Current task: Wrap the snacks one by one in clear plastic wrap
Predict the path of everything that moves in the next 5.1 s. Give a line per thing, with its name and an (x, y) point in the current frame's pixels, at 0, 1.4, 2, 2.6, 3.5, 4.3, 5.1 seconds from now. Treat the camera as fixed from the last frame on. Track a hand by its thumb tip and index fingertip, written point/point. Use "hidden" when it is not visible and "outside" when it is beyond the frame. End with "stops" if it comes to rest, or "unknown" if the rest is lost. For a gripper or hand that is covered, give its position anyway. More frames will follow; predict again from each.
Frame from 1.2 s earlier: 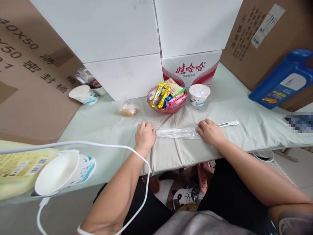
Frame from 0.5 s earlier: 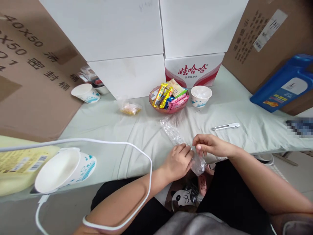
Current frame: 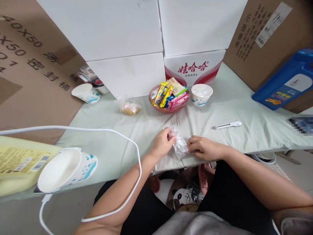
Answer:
clear plastic wrap sheet: (127, 105) (127, 105) (127, 105) (127, 105) (127, 105) (134, 111) (168, 131)
yellow snack packet: (130, 109) (130, 109) (130, 109) (130, 109) (130, 109) (133, 112) (170, 135)
left hand: (175, 137)/(174, 134) (178, 143)/(182, 140) (172, 142)/(179, 145) (179, 143)/(180, 143) (172, 135)/(174, 136) (172, 149)/(174, 139) (164, 133)/(166, 124)

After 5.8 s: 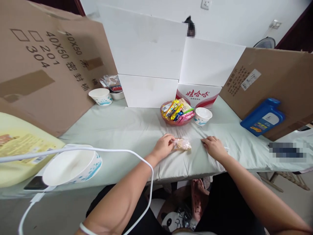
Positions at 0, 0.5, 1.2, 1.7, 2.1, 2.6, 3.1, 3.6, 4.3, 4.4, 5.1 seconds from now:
clear plastic wrap sheet: (181, 144) (176, 139) (183, 161) (180, 161) (184, 150) (182, 145) (181, 152) (184, 150) (184, 160) (184, 161) (175, 152)
yellow snack packet: (182, 146) (181, 143) (183, 144) (178, 146) (185, 102) (186, 107) stops
left hand: (174, 144)/(176, 142) (151, 135)/(155, 129) (174, 153)/(177, 144) (173, 160)/(171, 137) (173, 162)/(170, 140) (172, 150)/(172, 138) (176, 169)/(177, 146) (177, 157)/(174, 152) (173, 170)/(171, 169) (172, 159)/(170, 158) (158, 143)/(158, 144)
right hand: (203, 143)/(199, 141) (201, 138)/(199, 136) (192, 153)/(194, 151) (184, 150)/(179, 141) (191, 109)/(185, 103) (193, 126)/(188, 124) (189, 156)/(185, 146) (197, 151)/(194, 140) (210, 165)/(207, 167) (207, 157)/(204, 157) (196, 144)/(196, 141)

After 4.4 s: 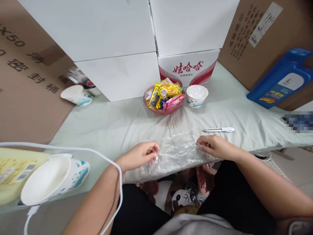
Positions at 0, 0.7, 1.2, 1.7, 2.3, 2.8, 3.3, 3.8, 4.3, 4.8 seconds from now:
clear plastic wrap sheet: (174, 155) (167, 144) (171, 140) (166, 142) (165, 138) (168, 139) (173, 141) (188, 163) (175, 149) (174, 147)
left hand: (157, 157)/(157, 155) (145, 138)/(146, 139) (174, 153)/(177, 141) (154, 141)/(151, 129) (136, 154)/(138, 156) (141, 137)/(142, 137) (165, 146)/(165, 138) (184, 188)/(191, 158) (186, 183)/(189, 155) (183, 177)/(186, 157)
right hand: (202, 147)/(198, 147) (190, 131)/(191, 128) (194, 125)/(196, 124) (179, 151)/(179, 131) (198, 145)/(196, 147) (194, 132)/(194, 133) (193, 136)/(193, 137) (198, 161)/(190, 161) (175, 142)/(171, 134) (175, 142)/(172, 134)

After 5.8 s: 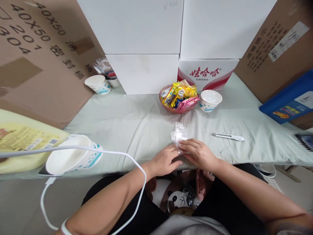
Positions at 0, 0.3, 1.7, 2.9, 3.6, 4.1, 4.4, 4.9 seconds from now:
clear plastic wrap sheet: (179, 137) (179, 139) (177, 143) (185, 144) hidden hidden hidden hidden
white paper cup with teal print: (210, 101) (210, 101) (210, 101) (210, 101) (208, 100) (256, 102) (244, 92) (237, 71)
left hand: (182, 162)/(188, 153) (181, 163)/(188, 155) (169, 133)/(172, 129) (181, 150)/(184, 145) (177, 147)/(179, 142) stops
right hand: (184, 156)/(177, 148) (186, 156)/(178, 150) (182, 164)/(172, 158) (189, 138)/(188, 135) (204, 101)/(205, 98) (257, 106)/(257, 104) (244, 96)/(248, 89) (194, 108)/(193, 101)

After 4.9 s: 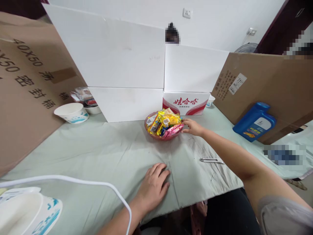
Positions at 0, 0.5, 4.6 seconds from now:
yellow snack packet: (174, 119) (223, 119) hidden
pink basket of snacks: (164, 125) (214, 123) hidden
right hand: (180, 133)/(179, 126) (224, 132)/(226, 131) (79, 108)/(86, 108)

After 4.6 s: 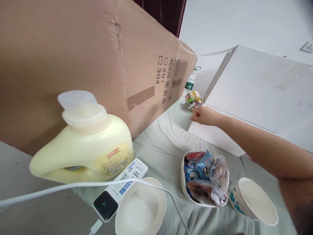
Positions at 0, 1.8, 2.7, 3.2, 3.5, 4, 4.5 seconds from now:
white paper cup with teal print: (252, 202) (252, 202) (252, 193) (293, 214) (305, 223) outside outside
clear bowl of yellow snacks: (194, 101) (173, 109) (167, 130) stops
blue snack packet in plastic wrap: hidden hidden (230, 182) (235, 189) (238, 195) (267, 222) outside
right hand: (192, 118)/(195, 120) (172, 126)/(175, 124) (261, 218)/(254, 211) outside/(286, 221) outside/(304, 224) outside/(279, 215) outside

